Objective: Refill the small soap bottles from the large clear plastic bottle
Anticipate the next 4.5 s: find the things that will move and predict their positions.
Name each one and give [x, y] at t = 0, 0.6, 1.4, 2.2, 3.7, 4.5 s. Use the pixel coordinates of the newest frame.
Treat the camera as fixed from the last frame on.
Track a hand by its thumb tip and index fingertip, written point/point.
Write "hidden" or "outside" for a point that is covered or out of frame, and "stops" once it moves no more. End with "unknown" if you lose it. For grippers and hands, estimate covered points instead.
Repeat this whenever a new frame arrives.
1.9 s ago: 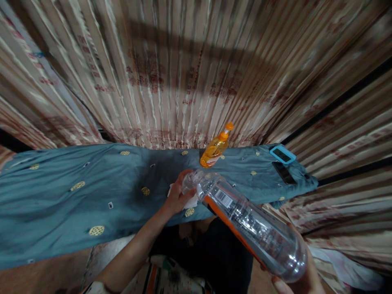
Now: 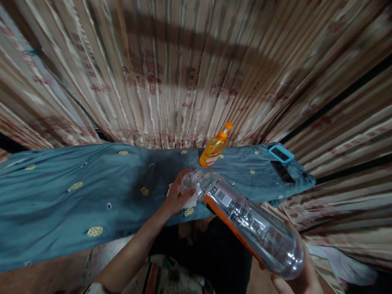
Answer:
right hand: [257, 261]/[285, 217] [267, 266]/[288, 233] [266, 265]/[287, 232] [267, 265]/[288, 232] [262, 262]/[285, 226] [266, 264]/[289, 231]

